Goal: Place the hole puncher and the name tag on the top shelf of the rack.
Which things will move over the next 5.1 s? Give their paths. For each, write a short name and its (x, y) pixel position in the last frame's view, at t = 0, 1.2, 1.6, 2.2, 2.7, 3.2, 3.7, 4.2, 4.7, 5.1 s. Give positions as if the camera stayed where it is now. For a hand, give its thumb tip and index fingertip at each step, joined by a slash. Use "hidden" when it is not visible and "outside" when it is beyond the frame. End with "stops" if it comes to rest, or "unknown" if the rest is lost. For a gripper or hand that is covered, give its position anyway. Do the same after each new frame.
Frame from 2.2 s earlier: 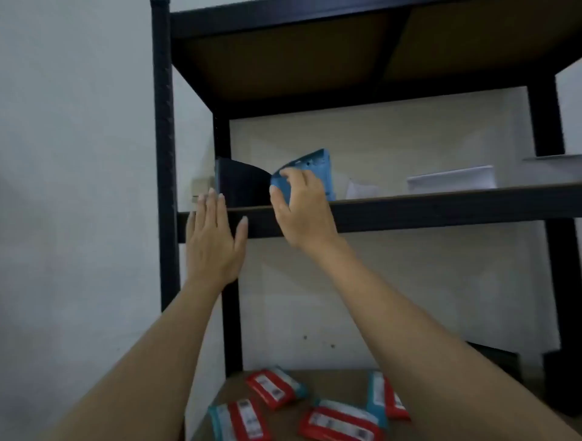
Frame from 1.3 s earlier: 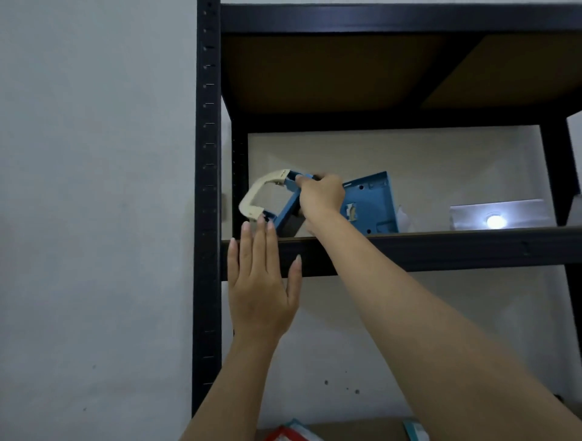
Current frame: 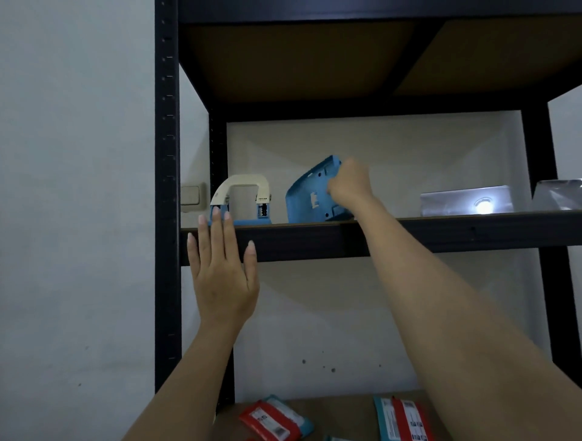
Times New Roman name tag: hidden (368, 214) (388, 204) (394, 202) stops
Alexander name tag: (467, 201) (467, 201) (467, 201) (459, 204) (461, 199) (473, 199) (490, 201) stops
left hand: (246, 240)/(221, 213) (359, 223)/(326, 198) (358, 223)/(326, 202) (435, 236)/(400, 207) (505, 228)/(469, 202) (506, 228)/(469, 204) (504, 227)/(470, 203) (503, 228)/(471, 203) (507, 230)/(473, 206) (510, 228)/(474, 204)
right hand: (340, 184)/(340, 183) (360, 200)/(373, 200) (421, 185)/(415, 193) (481, 184)/(485, 187) (492, 165)/(469, 162) (463, 197)/(448, 192) (455, 173)/(457, 174) (570, 169)/(562, 172) outside/(579, 179) outside/(580, 164)

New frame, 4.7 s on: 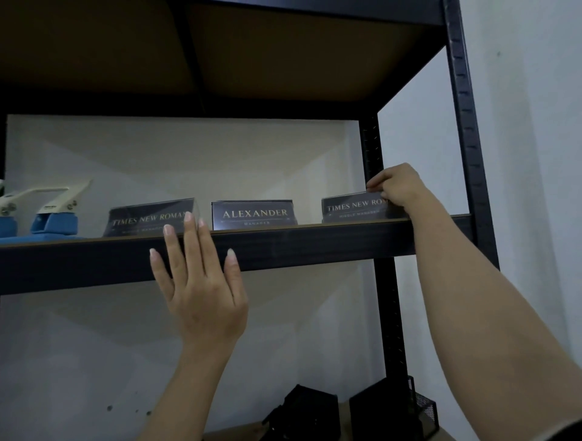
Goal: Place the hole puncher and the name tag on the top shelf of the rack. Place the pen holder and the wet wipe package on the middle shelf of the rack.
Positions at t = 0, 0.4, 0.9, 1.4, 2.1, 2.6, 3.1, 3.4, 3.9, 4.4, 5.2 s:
Times New Roman name tag: (362, 206) (361, 204) (380, 217) (380, 217) (380, 217) (380, 217) (380, 217) hidden hidden hidden hidden
black mesh pen holder: (391, 410) (391, 410) (391, 410) (398, 419) (399, 436) stops
black plastic desk organizer: (303, 415) (303, 415) (303, 415) (303, 415) outside (271, 416) (281, 430) stops
red and teal wet wipe pack: outside outside outside outside outside outside outside outside outside (166, 439) outside
left hand: (222, 250)/(190, 221) (226, 248)/(192, 219) outside/(255, 424) outside outside/(267, 436) (263, 402)/(225, 428) outside outside outside outside outside
right hand: (388, 194)/(365, 190) (391, 182)/(370, 174) (383, 374)/(402, 345) (391, 403)/(389, 392) outside outside outside outside outside outside (171, 418)/(160, 405)

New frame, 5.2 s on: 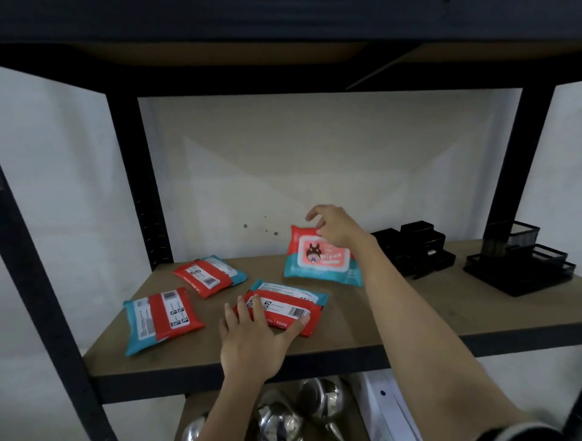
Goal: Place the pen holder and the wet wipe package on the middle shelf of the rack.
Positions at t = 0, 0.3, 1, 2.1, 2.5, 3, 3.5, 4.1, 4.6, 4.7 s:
red and teal wet wipe pack: (323, 257) (311, 269) (324, 269) stops
red and teal wet wipe pack: (285, 306) (285, 306) (295, 305) (300, 306) stops
red and teal wet wipe pack: (162, 319) (162, 319) (162, 319) (150, 286) (167, 306) (158, 333) stops
red and teal wet wipe pack: (210, 275) (210, 275) (210, 275) (210, 275) (210, 275) (210, 275) (208, 274) (223, 244) (220, 269) (220, 277)
left hand: (304, 317)/(254, 288) (302, 314)/(254, 289) (247, 310)/(233, 303) (124, 274)/(136, 283) (150, 270)/(160, 294) (257, 312)/(228, 299) (249, 339)/(231, 346) (249, 338)/(230, 342) (248, 335)/(230, 337) (247, 334)/(230, 336)
right hand: (325, 228)/(309, 219) (313, 255)/(302, 244) (310, 307)/(299, 288) (342, 305)/(342, 304) (341, 304)/(342, 307) (303, 277)/(305, 260) (220, 269)/(223, 269) (236, 237)/(235, 238) (243, 242)/(236, 256) (242, 245)/(248, 257)

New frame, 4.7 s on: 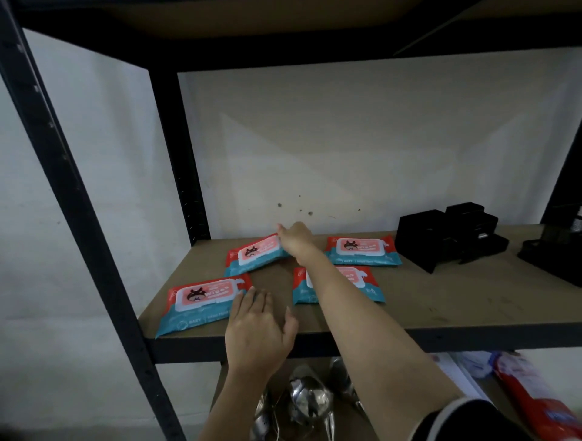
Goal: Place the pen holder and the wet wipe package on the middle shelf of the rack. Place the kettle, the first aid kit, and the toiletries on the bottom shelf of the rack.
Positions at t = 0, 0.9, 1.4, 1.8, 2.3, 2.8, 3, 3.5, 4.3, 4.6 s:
stainless steel kettle: (262, 416) (262, 416) (264, 437) (261, 435) (261, 430) outside (248, 436) (250, 437) (249, 423) (251, 420)
left hand: (287, 310)/(268, 312) outside/(260, 406) (268, 438)/(256, 379) (273, 430)/(257, 380) (273, 423)/(255, 380) (246, 396)/(249, 397) (241, 390)/(243, 394) (240, 390)/(248, 392) (238, 398)/(245, 379) (239, 395)/(244, 384)
right hand: (279, 223)/(285, 236) outside/(349, 413) outside/(344, 435) outside outside/(341, 440) outside outside/(341, 440) outside/(341, 433) outside/(340, 436) outside/(339, 431)

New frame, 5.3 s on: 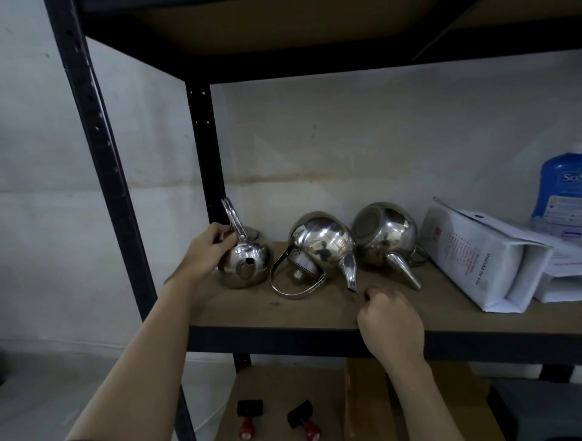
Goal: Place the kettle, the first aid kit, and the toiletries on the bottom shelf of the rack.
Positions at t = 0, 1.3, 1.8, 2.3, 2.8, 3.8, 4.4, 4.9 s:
stainless steel kettle: (322, 243) (304, 253) (307, 260) stops
stainless steel kettle: (385, 233) (385, 233) (385, 233) (385, 233) (382, 234) (371, 243) stops
white P3K first aid box: (485, 256) (485, 256) (485, 256) (485, 256) (485, 256) (485, 256) (484, 251) (455, 216)
left hand: (235, 234)/(236, 230) (223, 256)/(210, 262) (243, 291)/(205, 283) (246, 299)/(211, 296) (246, 309)/(217, 319) (296, 322)/(274, 320) (440, 321)/(399, 296) (426, 321)/(400, 319)
right hand: (366, 293)/(363, 289) (301, 220)/(322, 243) (308, 228)/(319, 231) (313, 225)/(315, 238) (368, 212)/(409, 232) (357, 255)/(339, 218) (479, 265)/(560, 231) (475, 132)/(486, 150)

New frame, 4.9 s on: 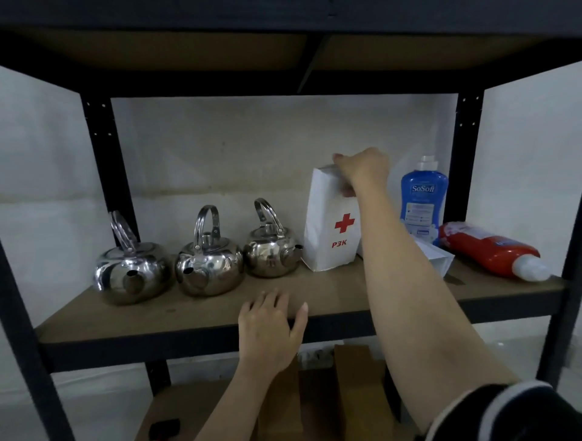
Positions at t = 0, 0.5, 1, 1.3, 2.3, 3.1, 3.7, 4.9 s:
white P3K first aid box: (434, 256) (434, 256) (394, 246) (394, 219) (387, 213) (381, 213) stops
blue SoSoft bottle: (423, 200) (423, 200) (423, 200) (423, 200) (423, 200) (423, 204) (427, 210) (433, 210)
left hand: (302, 307)/(288, 310) (300, 303)/(286, 303) (301, 304)/(286, 305) (302, 307)/(286, 310) (389, 281)/(363, 285) (411, 284)/(386, 278) (411, 285)/(387, 279) (412, 284)/(389, 273)
right hand: (335, 152)/(344, 165) (337, 166)/(367, 155) (384, 267)/(430, 239) (375, 185)/(426, 170) (387, 181)/(424, 165) (413, 218)/(437, 209) (406, 242)/(429, 230) (468, 242)/(501, 227)

